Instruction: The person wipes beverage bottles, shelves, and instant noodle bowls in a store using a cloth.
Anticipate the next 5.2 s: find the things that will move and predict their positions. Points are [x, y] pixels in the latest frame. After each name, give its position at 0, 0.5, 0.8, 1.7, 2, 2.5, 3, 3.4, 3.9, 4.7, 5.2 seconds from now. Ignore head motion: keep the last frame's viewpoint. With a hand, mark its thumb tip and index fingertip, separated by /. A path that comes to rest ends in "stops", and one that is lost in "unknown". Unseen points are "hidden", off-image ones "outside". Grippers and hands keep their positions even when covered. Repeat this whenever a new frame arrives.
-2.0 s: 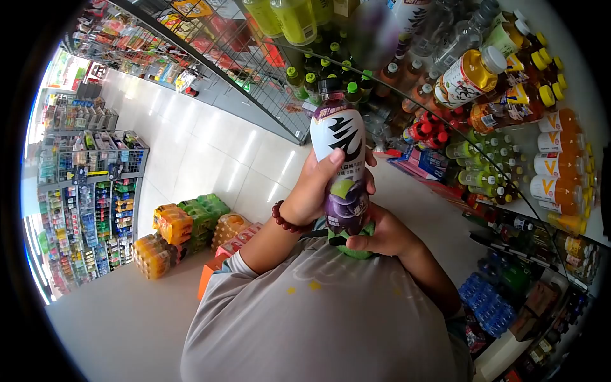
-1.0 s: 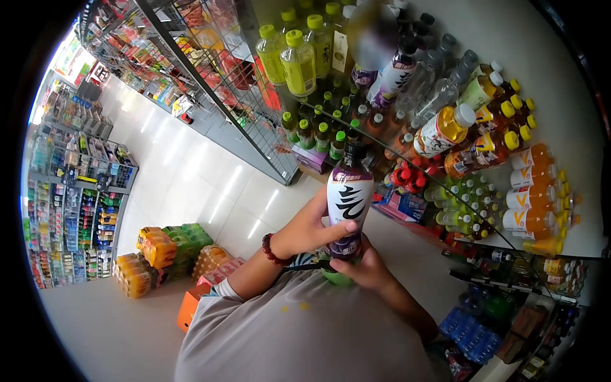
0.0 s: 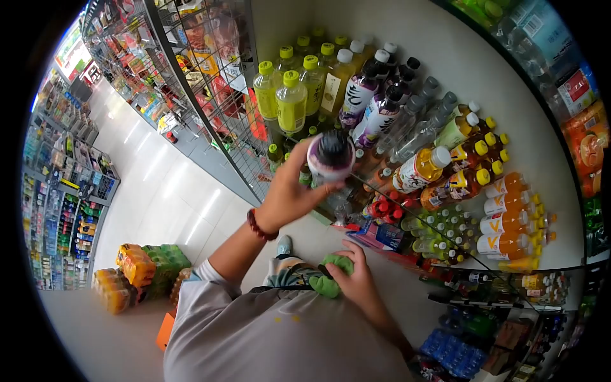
purple and white drink bottle with black cap: [330, 160] [342, 110] [348, 111] [349, 118] [349, 118] [349, 118] [349, 118] [349, 118] [349, 118] hidden hidden
green and gray cleaning cloth: [331, 276] [342, 275] [344, 274] [339, 277] [335, 275] [311, 256] [275, 243] [239, 235] [162, 230] [99, 204] [86, 170]
left hand: [339, 190]/[324, 141] [349, 136]/[339, 100] [353, 137]/[348, 100] [327, 116]/[326, 91] [328, 148]/[329, 130] [288, 129]/[276, 133] [279, 180]/[279, 181] [218, 229]/[221, 229] [142, 221]/[145, 218] [87, 207]/[86, 202] [77, 180]/[74, 176]
right hand: [328, 266]/[344, 243] [347, 263]/[356, 248] [350, 262]/[358, 250] [346, 265]/[351, 255] [342, 265]/[347, 255] [316, 244]/[321, 238] [282, 228]/[287, 220] [233, 219]/[235, 210] [172, 231]/[176, 214] [112, 207]/[114, 203] [94, 159]/[97, 158]

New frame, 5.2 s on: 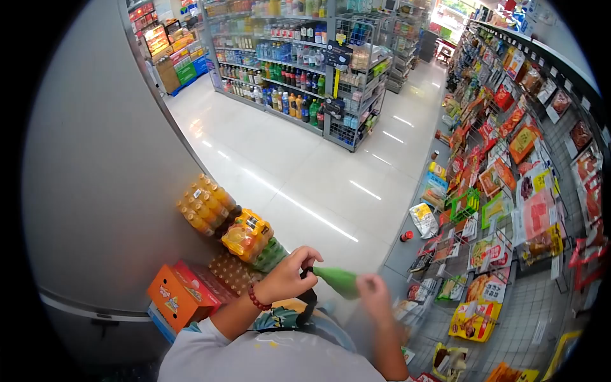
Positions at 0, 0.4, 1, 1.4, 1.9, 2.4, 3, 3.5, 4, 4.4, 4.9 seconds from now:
green and gray cleaning cloth: [336, 281] [346, 255] [314, 182] [326, 165] [355, 124] [354, 114] [311, 87] [273, 93] [282, 84] [288, 63] [287, 58]
left hand: [313, 275]/[319, 261] [328, 226]/[335, 218] [299, 153]/[304, 149] [309, 142]/[313, 139] [338, 98]/[339, 97] [346, 83]/[345, 82] [307, 80]/[308, 79] [273, 87]/[274, 86] [277, 80]/[278, 79] [287, 62]/[287, 62] [284, 55]/[285, 55]
right hand: [359, 280]/[360, 281] [366, 250]/[364, 252] [333, 193]/[334, 195] [345, 172]/[347, 173] [371, 130]/[363, 133] [366, 130]/[360, 132] [347, 111]/[349, 111] [315, 102]/[317, 103] [310, 92]/[310, 95] [310, 75]/[311, 77] [308, 70]/[309, 71]

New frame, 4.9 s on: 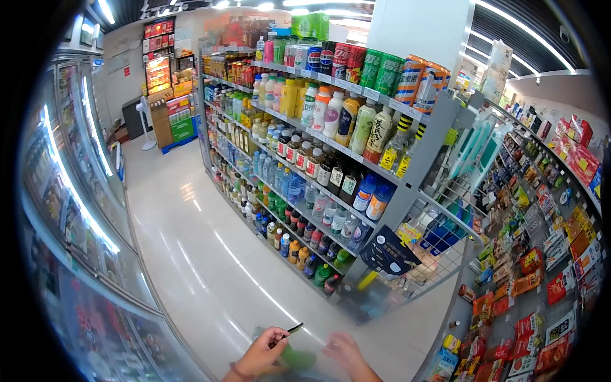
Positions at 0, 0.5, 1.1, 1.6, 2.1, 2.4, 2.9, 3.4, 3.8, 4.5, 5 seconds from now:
green and gray cleaning cloth: [294, 356] [245, 263] [252, 238] [284, 196] [279, 171] [270, 171] [257, 166] [282, 182] [282, 250] [350, 307] [453, 311]
left hand: [288, 342]/[289, 336] [251, 262]/[255, 260] [250, 227]/[252, 225] [280, 186]/[282, 182] [266, 158]/[267, 153] [249, 166]/[254, 157] [241, 151]/[250, 144] [268, 178]/[277, 180] [274, 238]/[290, 243] [344, 290]/[348, 291] [455, 311]/[456, 315]
right hand: [333, 338]/[334, 335] [304, 293]/[307, 291] [290, 243]/[291, 243] [287, 205]/[290, 194] [290, 196]/[294, 196] [288, 180]/[292, 179] [275, 186]/[278, 186] [278, 194]/[289, 192] [285, 263]/[294, 261] [356, 334]/[359, 330] [439, 355]/[444, 351]

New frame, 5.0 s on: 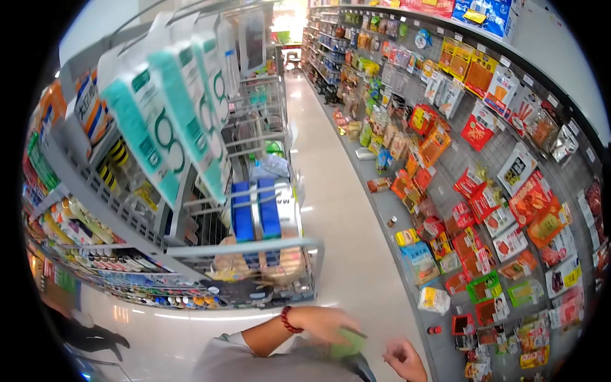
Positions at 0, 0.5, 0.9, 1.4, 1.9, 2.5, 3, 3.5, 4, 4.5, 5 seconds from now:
green and gray cleaning cloth: [347, 343] [426, 247] [419, 203] [392, 140] [384, 121] [357, 88] [331, 79] [298, 76] [265, 51] [253, 25] [246, 30]
left hand: [348, 344]/[357, 340] [429, 243]/[427, 241] [417, 203]/[414, 202] [395, 138]/[393, 137] [381, 115]/[380, 116] [356, 81]/[355, 83] [326, 70]/[328, 70] [285, 55]/[287, 57] [252, 41]/[253, 40] [239, 21]/[238, 16] [237, 21]/[237, 17]
right hand: [383, 358]/[385, 350] [436, 270]/[435, 263] [431, 205]/[427, 199] [414, 161]/[411, 157] [385, 124]/[382, 122] [358, 90]/[356, 90] [333, 81]/[327, 86] [302, 70]/[298, 76] [272, 49]/[266, 52] [251, 27]/[253, 21] [240, 27]/[241, 27]

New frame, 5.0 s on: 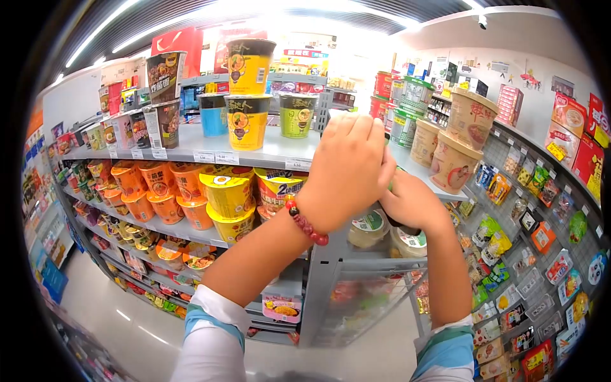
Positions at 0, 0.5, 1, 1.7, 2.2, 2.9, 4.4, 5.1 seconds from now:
green and gray cleaning cloth: [401, 218] [386, 191] [329, 136] [341, 140] [345, 143] [338, 137] [357, 362] [248, 351]
left hand: [384, 150]/[383, 122] [378, 150]/[373, 132] [374, 148]/[370, 131] [376, 149]/[369, 136] [375, 149]/[370, 137] [376, 148]/[371, 128] [390, 272]/[380, 251] [228, 352]/[230, 350]
right hand: [378, 185]/[375, 179] [350, 172]/[340, 166] [342, 166]/[336, 158] [359, 163]/[356, 151] [378, 175]/[375, 165] [373, 169]/[371, 162] [382, 342]/[374, 340] [256, 350]/[253, 344]

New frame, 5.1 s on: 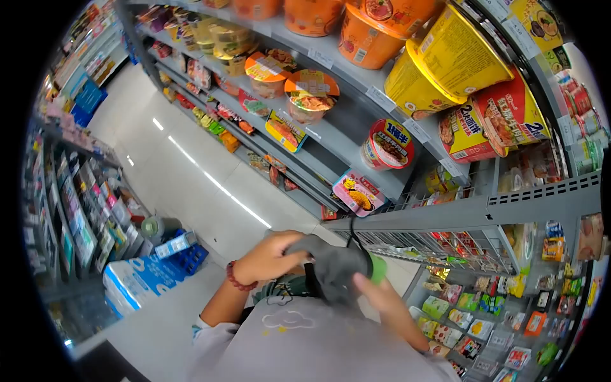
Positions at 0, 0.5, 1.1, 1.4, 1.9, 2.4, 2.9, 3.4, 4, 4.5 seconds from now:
green and gray cleaning cloth: [339, 267] [363, 189] [388, 145] [383, 141] [388, 142] [385, 139] [378, 140] [377, 142] [373, 144] [369, 144]
left hand: [310, 260]/[310, 253] [274, 217]/[275, 216] [321, 226]/[319, 225] [315, 218]/[314, 217] [263, 182]/[263, 185] [258, 185]/[257, 187] [268, 194]/[267, 196] [266, 201]/[261, 202] [265, 202]/[262, 204] [264, 205]/[263, 206]
right hand: [353, 273]/[346, 257] [356, 216]/[357, 199] [374, 131]/[393, 123] [367, 143]/[384, 136] [362, 141]/[385, 138] [357, 139]/[373, 151] [359, 139]/[371, 148] [358, 142]/[372, 149] [361, 148]/[371, 145] [357, 149]/[368, 146]

